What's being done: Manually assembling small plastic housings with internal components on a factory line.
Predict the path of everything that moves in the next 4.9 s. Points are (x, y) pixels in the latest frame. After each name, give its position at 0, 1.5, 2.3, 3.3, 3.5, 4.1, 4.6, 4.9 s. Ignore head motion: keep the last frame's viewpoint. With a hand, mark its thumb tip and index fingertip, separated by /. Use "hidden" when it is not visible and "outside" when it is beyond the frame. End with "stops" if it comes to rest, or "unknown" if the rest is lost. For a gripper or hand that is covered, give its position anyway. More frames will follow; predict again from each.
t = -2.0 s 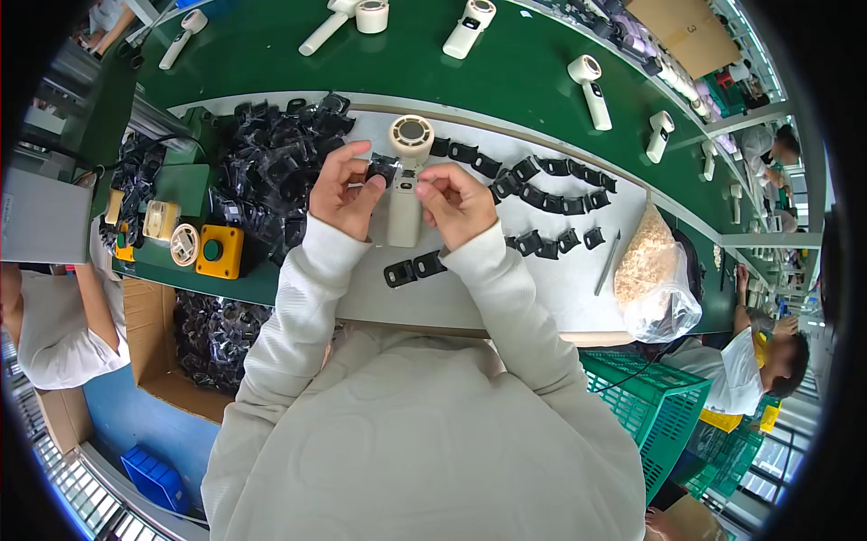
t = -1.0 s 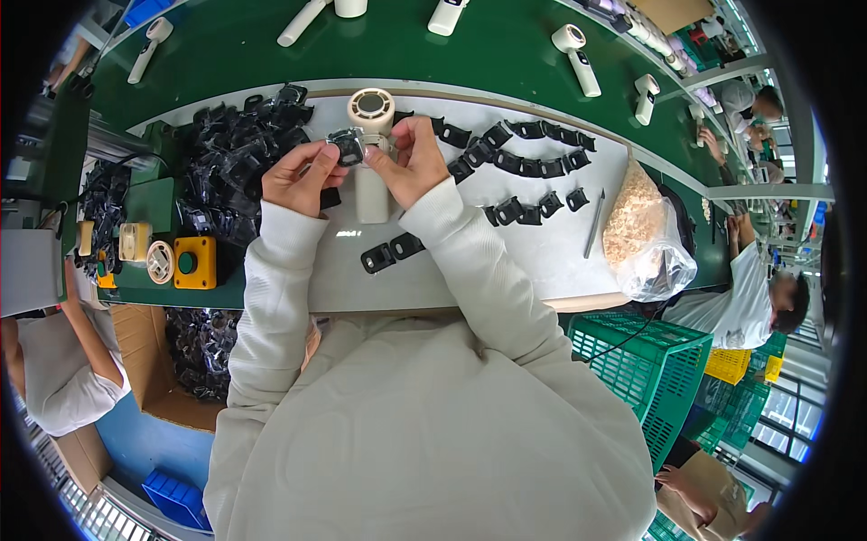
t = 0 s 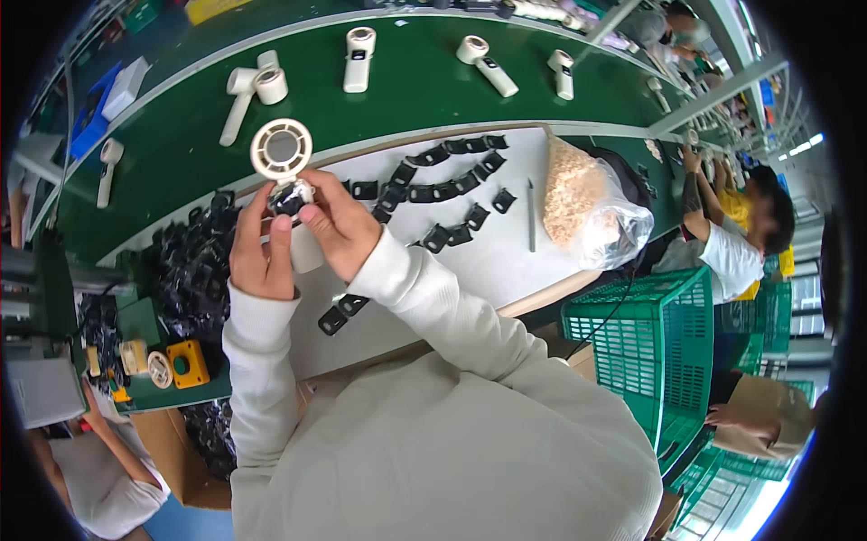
white handheld fan: (290, 196) (367, 151) (368, 141) (438, 51) stops
white handheld fan: (270, 78) (270, 78) (270, 78) (333, 45) (368, 48) (398, 322) (309, 228) (313, 241)
black plastic faceplate: (290, 199) (367, 157) (370, 144) (437, 50) stops
left hand: (289, 220)/(279, 187) (350, 293)/(340, 264) (358, 311)/(342, 285) (356, 310)/(341, 288) (357, 304)/(342, 281) (390, 355)/(387, 281) (331, 251)/(279, 218) (291, 278)/(279, 248)
right hand: (310, 212)/(306, 175) (364, 180)/(375, 133) (366, 165)/(377, 122) (338, 54)/(340, 35) (366, 72)/(372, 53) (508, 245)/(501, 220) (584, 209)/(580, 202) (580, 204)/(578, 200)

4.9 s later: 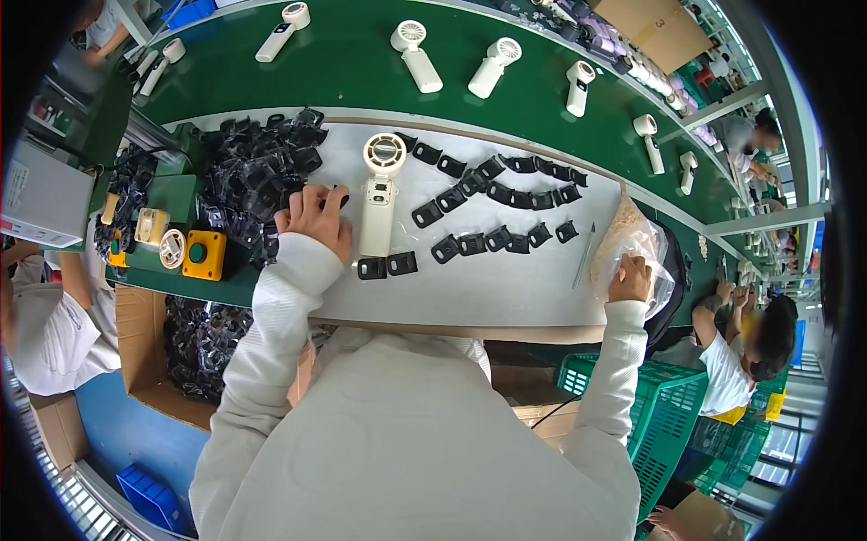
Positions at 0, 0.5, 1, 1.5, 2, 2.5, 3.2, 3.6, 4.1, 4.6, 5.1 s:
white handheld fan: (379, 193) (379, 193) (379, 193) (379, 193) (379, 193) (378, 182) (412, 151) (416, 145) (436, 140) (420, 152) (421, 155)
black plastic faceplate: (340, 200) (340, 199) (336, 181) (344, 176) (370, 179) (377, 175) (410, 172) (420, 151) (439, 140) (422, 154) (422, 158)
left hand: (341, 219)/(344, 187) (332, 209)/(341, 191) (326, 187)/(338, 161) (338, 189)/(344, 162) (355, 190)/(360, 165) (362, 185)/(369, 163) (403, 166)/(399, 140) (395, 149)/(392, 127) (375, 276)/(381, 244) (378, 273)/(384, 246) (382, 282)/(392, 262)
right hand: (622, 267)/(622, 262) (507, 226)/(509, 208) (396, 194)/(386, 189) (389, 199)/(385, 189) (394, 190)/(399, 184) (389, 190)/(390, 172) (413, 159)/(424, 139) (407, 168)/(414, 133) (427, 157)/(440, 121) (415, 173)/(425, 131) (413, 178)/(422, 136)

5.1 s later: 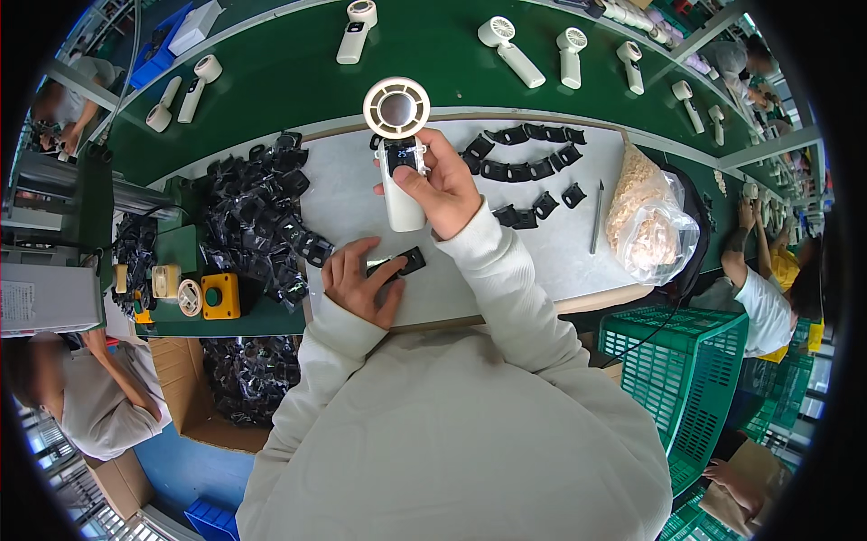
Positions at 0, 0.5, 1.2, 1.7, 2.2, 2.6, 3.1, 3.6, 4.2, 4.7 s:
white handheld fan: (401, 154) (405, 111) (497, 36) stops
white handheld fan: (163, 104) (163, 104) (163, 104) (199, 60) (174, 57) (352, 197) (361, 216) stops
black plastic faceplate: (401, 158) (405, 109) (499, 34) stops
black plastic faceplate: (379, 269) (379, 269) (379, 269) (379, 269) (379, 269) (379, 269) (370, 275) (362, 268) (342, 263) (331, 228)
left hand: (397, 285)/(402, 264) (387, 286)/(380, 249) (252, 72)/(241, 40) (247, 59)/(246, 35) (154, 132)/(151, 117) (301, 184)/(327, 175) (363, 284)/(371, 263) (365, 280)/(371, 263) (337, 264)/(348, 246) (334, 237)/(325, 215)
right hand: (399, 179)/(399, 134) (402, 123)/(413, 97) (662, 132)/(658, 110) (628, 222)/(631, 215) (626, 217)/(626, 206) (658, 222)/(659, 210) (385, 225)/(377, 223) (374, 237)/(367, 237) (376, 222)/(369, 223) (366, 217)/(362, 217)

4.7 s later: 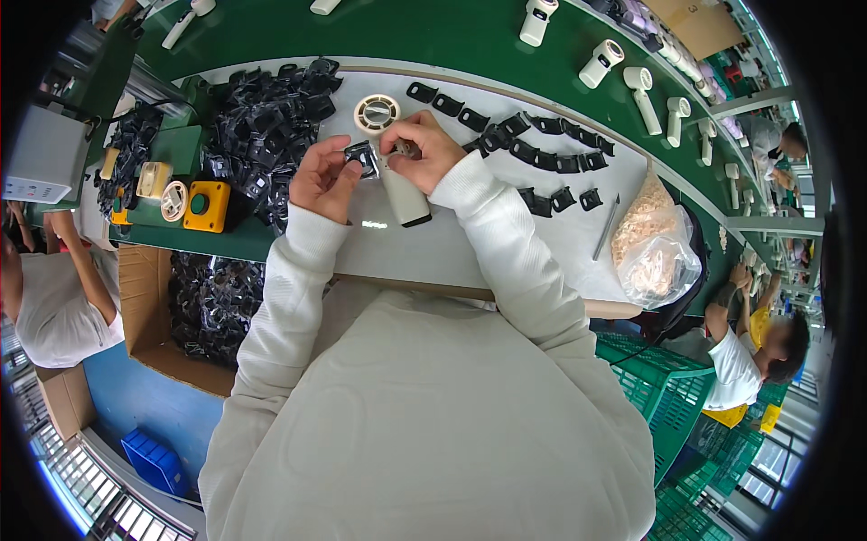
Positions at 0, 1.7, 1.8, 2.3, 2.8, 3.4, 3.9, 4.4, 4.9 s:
white handheld fan: (392, 162) (431, 102) (437, 101) (471, 92) (484, 66) (495, 44) (620, 62) stops
black plastic faceplate: (360, 160) (430, 114) (438, 105) (471, 93) (484, 64) (495, 41) (623, 60) stops
bunch of black plastic faceplates: (409, 210) (409, 210) (409, 210) (409, 210) (409, 210) (405, 210) (376, 196) (442, 173) (463, 209)
bunch of black plastic faceplates: (591, 199) (591, 199) (591, 199) (591, 199) (591, 199) (591, 199) (591, 199) (589, 201) (556, 199)
left hand: (356, 172)/(354, 147) (413, 113)/(412, 84) (409, 113)/(407, 90) (405, 220)/(408, 185) (408, 220)/(411, 189) (406, 220)/(413, 198) (386, 200)/(397, 183) (440, 167)/(447, 155) (455, 218)/(466, 196)
right hand: (394, 163)/(391, 160) (428, 124)/(437, 81) (429, 128)/(443, 81) (453, 121)/(472, 79) unknown

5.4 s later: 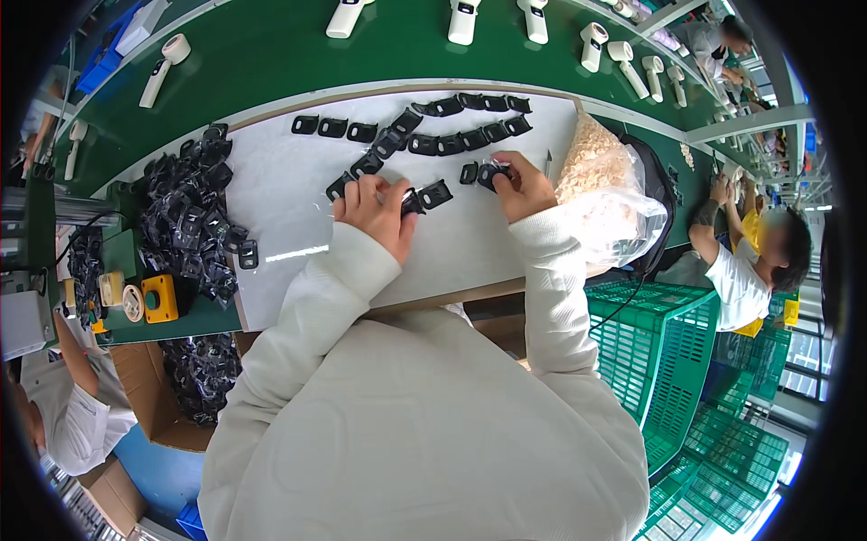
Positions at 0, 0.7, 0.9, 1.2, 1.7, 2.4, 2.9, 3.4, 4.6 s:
bunch of black plastic faceplates: (412, 202) (477, 189) (450, 202) (315, 255) hidden hidden hidden hidden hidden
bunch of black plastic faceplates: (494, 173) (507, 186) (481, 192) (366, 172) hidden hidden hidden hidden hidden
taped strip of black faceplates: (424, 143) (424, 143) (424, 143) (424, 143) (424, 143) (450, 143) (455, 174) (412, 220) (411, 225)
left hand: (400, 218)/(406, 191) (458, 202)/(475, 172) (439, 214)/(447, 195) (306, 263)/(310, 244) (223, 212)/(205, 178) (357, 192)/(356, 169) (327, 236)/(323, 210) (320, 274)/(318, 253) (306, 254)/(324, 242)
right hand: (504, 185)/(499, 161) (515, 194)/(508, 178) (494, 197)/(483, 187) (379, 182)/(357, 174) (276, 211)/(256, 187) (527, 107)/(523, 87) (562, 122)/(559, 111) (545, 203)/(551, 192) (479, 246)/(475, 213)

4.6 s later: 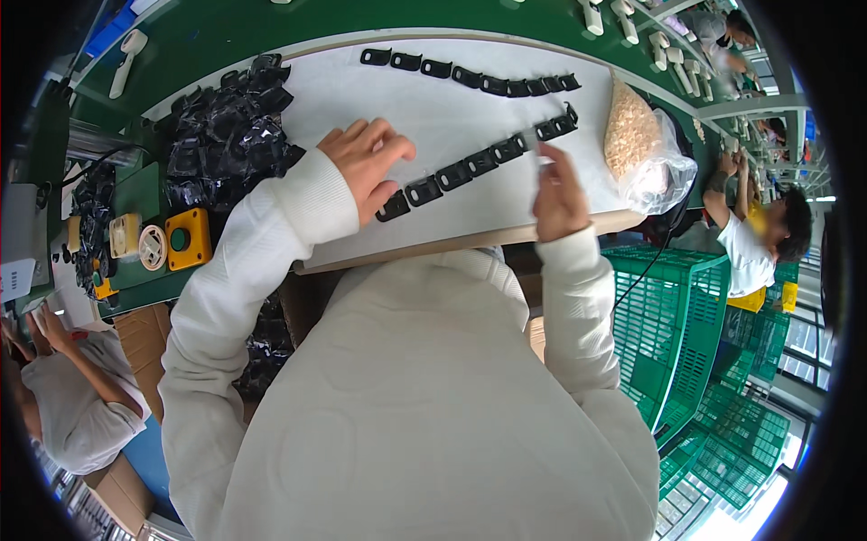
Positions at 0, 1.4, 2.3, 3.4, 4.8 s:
slim metal craft knife: hidden (448, 200) (479, 200) (525, 136) (544, 132)
left hand: (371, 187)/(394, 173) (393, 180)/(432, 169) (400, 171)/(438, 158) (470, 141)/(506, 130) (492, 126)/(531, 113)
right hand: (547, 183)/(543, 153) (488, 219)/(466, 204) (509, 208)/(490, 194) (549, 161)/(531, 148) (562, 150)/(545, 139)

